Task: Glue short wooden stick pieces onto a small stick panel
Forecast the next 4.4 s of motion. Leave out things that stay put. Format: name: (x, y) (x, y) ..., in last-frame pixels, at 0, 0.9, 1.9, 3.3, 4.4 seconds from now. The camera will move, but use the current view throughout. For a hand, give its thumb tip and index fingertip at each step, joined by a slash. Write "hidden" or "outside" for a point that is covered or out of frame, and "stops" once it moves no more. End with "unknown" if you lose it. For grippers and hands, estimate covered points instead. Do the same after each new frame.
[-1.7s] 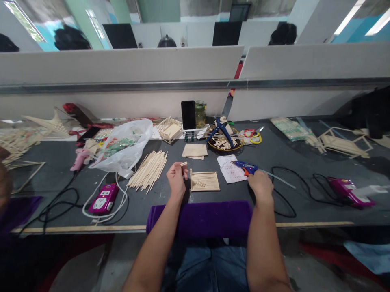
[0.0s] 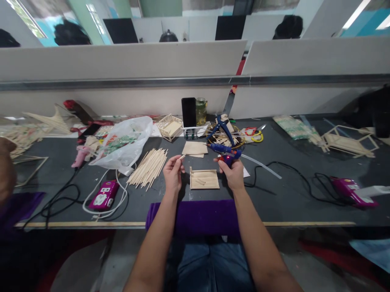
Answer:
blue hot glue gun: (228, 153) (218, 158) (207, 165) (212, 161) (212, 161)
short wooden stick piece: (182, 157) (188, 164) (180, 161) (181, 159) (175, 160)
left hand: (181, 159)/(180, 156) (189, 165)/(190, 164) (177, 159)/(178, 164) (182, 162)/(180, 160) (173, 159)/(173, 160)
right hand: (219, 160)/(220, 159) (214, 164)/(213, 165) (205, 172)/(205, 170) (209, 168)/(209, 170) (209, 168)/(210, 169)

